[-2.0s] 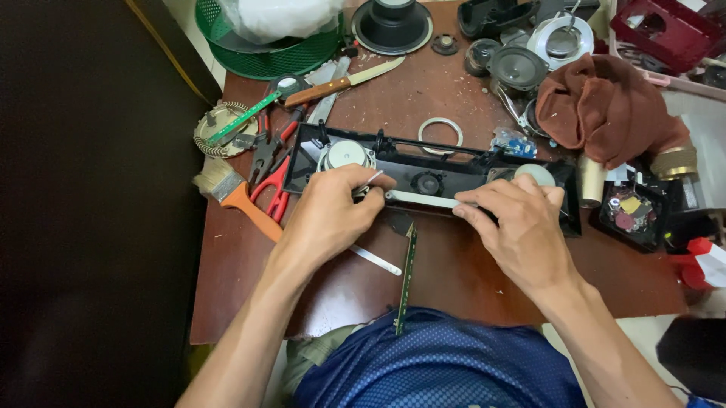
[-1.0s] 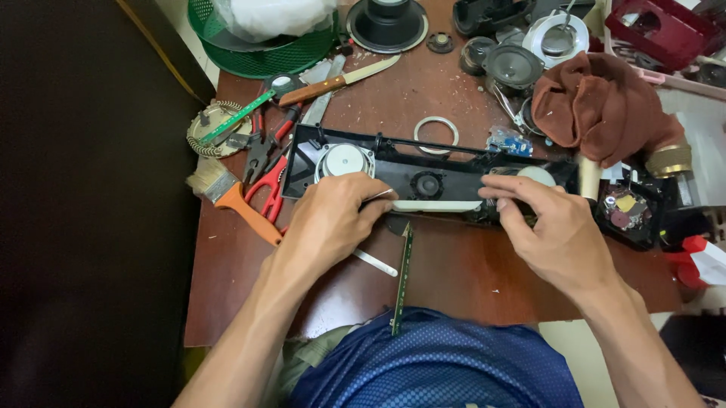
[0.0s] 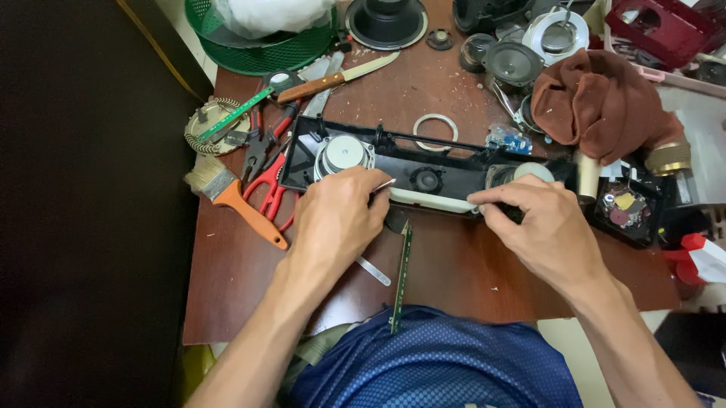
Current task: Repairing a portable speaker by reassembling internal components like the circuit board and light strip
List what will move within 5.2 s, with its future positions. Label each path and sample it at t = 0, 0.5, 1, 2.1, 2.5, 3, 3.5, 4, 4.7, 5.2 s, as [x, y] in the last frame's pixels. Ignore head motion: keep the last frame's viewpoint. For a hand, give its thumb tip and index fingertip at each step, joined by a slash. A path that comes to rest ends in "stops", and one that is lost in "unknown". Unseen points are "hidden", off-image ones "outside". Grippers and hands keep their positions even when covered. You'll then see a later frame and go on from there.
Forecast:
black speaker housing: [431, 176] [432, 177] [433, 178] [433, 196] [432, 195] [427, 180] [423, 158] stops
white plastic light diffuser strip: [432, 201] [430, 207] [431, 211] [427, 236] [426, 235] [426, 211] [424, 187] stops
small red-handled screwdriver: [379, 188] [379, 190] [378, 201] [377, 250] [376, 248] [372, 209] [360, 176] stops
left hand: [379, 191]/[384, 186] [373, 199]/[369, 208] [379, 210]/[381, 211] [370, 237]/[386, 228] [370, 237]/[386, 229] [375, 213]/[387, 199] [363, 191]/[377, 166] stops
right hand: [485, 208]/[470, 204] [472, 222]/[466, 213] [469, 233]/[468, 217] [468, 236]/[468, 245] [468, 236]/[466, 244] [462, 222]/[469, 213] [456, 200]/[463, 186] [458, 193]/[460, 186] [456, 196]/[462, 182] [454, 197]/[458, 178]

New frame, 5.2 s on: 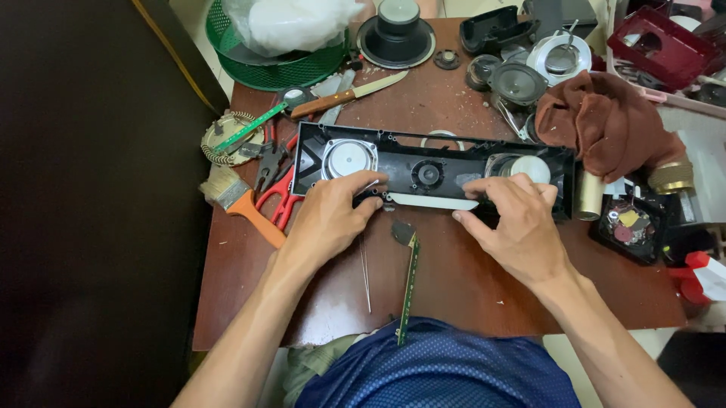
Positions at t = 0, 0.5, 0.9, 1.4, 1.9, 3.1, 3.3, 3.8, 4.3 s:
narrow green and tan circuit board: [408, 291] [408, 291] [408, 291] [408, 291] [408, 291] [408, 291] [407, 290] [422, 247] [438, 214]
small red-handled screwdriver: [366, 188] [366, 188] [366, 188] [371, 191] [369, 195] [358, 193] [379, 233] [379, 234] [371, 204]
left hand: [375, 200]/[387, 179] [375, 201]/[387, 179] [376, 202]/[387, 178] [374, 201]/[385, 179] [376, 204]/[386, 183] [365, 207]/[366, 197] [391, 240]/[391, 241] [414, 238]/[407, 269] [398, 219]/[402, 216]
right hand: [460, 211]/[465, 192] [461, 203]/[462, 195] [461, 206]/[462, 193] [459, 212]/[466, 183] [463, 204]/[456, 185] [462, 220]/[460, 216] [422, 274]/[414, 263] [462, 233]/[460, 233] [497, 208]/[491, 210]

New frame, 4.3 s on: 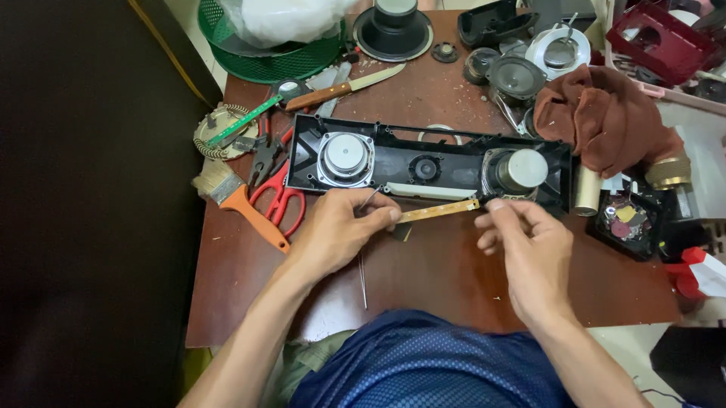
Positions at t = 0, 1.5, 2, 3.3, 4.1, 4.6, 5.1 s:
white plastic light diffuser strip: [430, 192] [430, 192] [440, 188] [428, 209] [431, 222] [434, 210] [434, 210]
narrow green and tan circuit board: [434, 211] [409, 238] [410, 242] [415, 238] [397, 221] [418, 204] [436, 187]
small red-handled screwdriver: [366, 201] [352, 210] [352, 211] [354, 211] [325, 200] [338, 204] [346, 197]
left hand: [394, 215]/[398, 212] [372, 225]/[379, 219] [365, 227]/[376, 222] [385, 231]/[374, 221] [367, 205]/[358, 203] [380, 211]/[374, 199] [388, 188]/[382, 181]
right hand: [494, 205]/[488, 206] [460, 211]/[463, 207] [462, 195]/[452, 178] [446, 216]/[445, 199] [447, 231]/[443, 219] [466, 211]/[451, 217] [486, 199]/[478, 201]

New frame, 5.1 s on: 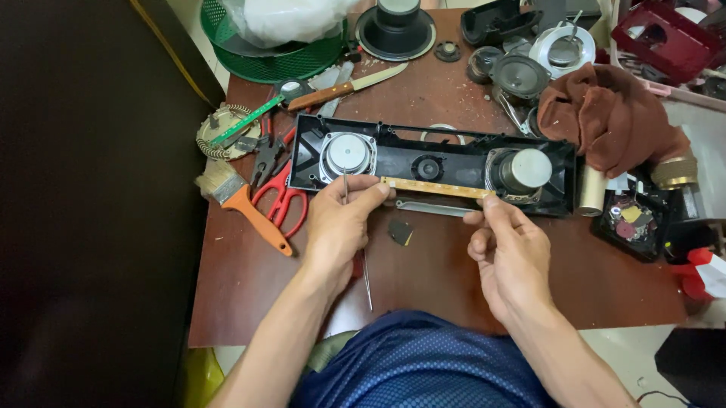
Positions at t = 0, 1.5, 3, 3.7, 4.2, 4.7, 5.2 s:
small red-handled screwdriver: [346, 198] [356, 210] [343, 208] [349, 214] stops
left hand: [388, 189]/[383, 181] [390, 207]/[383, 192] [383, 200]/[379, 194] [388, 193]/[379, 197] stops
right hand: [487, 200]/[479, 202] [476, 204]/[471, 204] [464, 200]/[448, 201] [458, 197]/[448, 200] stops

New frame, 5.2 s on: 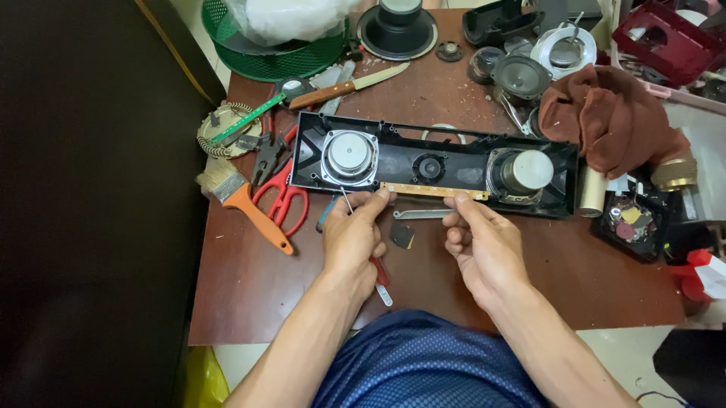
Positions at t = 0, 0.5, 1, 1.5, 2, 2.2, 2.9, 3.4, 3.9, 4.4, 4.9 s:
narrow green and tan circuit board: [434, 190] [435, 189] [433, 188] [436, 189] [436, 190] [438, 190] [438, 191] [440, 197] [443, 176] [435, 185] [437, 189]
small red-handled screwdriver: [351, 209] [351, 206] [352, 206] [411, 220] [410, 220] [406, 216] [401, 218] [389, 213] [372, 161] [378, 146] [378, 149]
left hand: [387, 190]/[374, 196] [387, 187]/[376, 194] [389, 192]/[378, 199] [419, 214]/[420, 209] [416, 220]/[417, 208] [413, 215]/[412, 205] [409, 217]/[406, 206] [397, 212]/[391, 206] [385, 179]/[381, 193] [375, 173]/[373, 186] [373, 179]/[366, 192]
right hand: [456, 196]/[447, 199] [456, 194]/[447, 198] [455, 193]/[447, 198] [457, 194]/[449, 197] [456, 197]/[449, 198] [459, 198]/[451, 199] [459, 198]/[451, 200] [466, 199]/[457, 207] [508, 171]/[497, 191] [489, 177]/[477, 176] [489, 184]/[480, 181]

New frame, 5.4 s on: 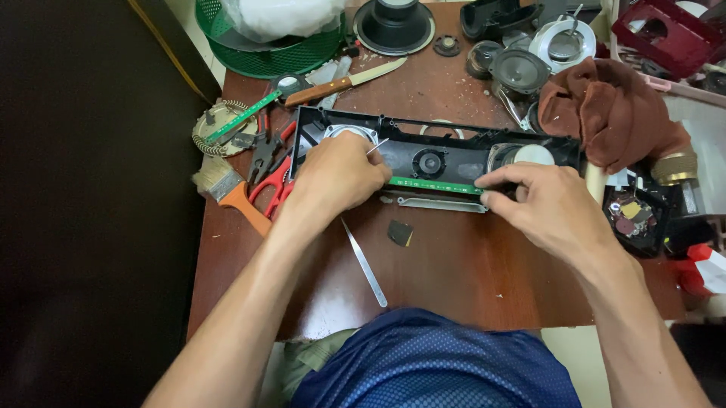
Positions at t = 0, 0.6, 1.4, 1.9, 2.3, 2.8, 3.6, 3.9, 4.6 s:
small red-handled screwdriver: [374, 147] [351, 158] [356, 159] [367, 156] [360, 159] [365, 181] stops
left hand: [374, 175]/[377, 184] [378, 175]/[376, 182] [378, 170]/[379, 185] [380, 181]/[382, 188] [373, 174]/[378, 185] [377, 193]/[386, 175] stops
right hand: [489, 197]/[477, 190] [482, 193]/[477, 191] [485, 185]/[471, 182] [484, 188]/[472, 184] [483, 187]/[473, 182] [485, 190]/[474, 183] [484, 202]/[489, 177] [487, 202]/[485, 179] [489, 198]/[484, 186]

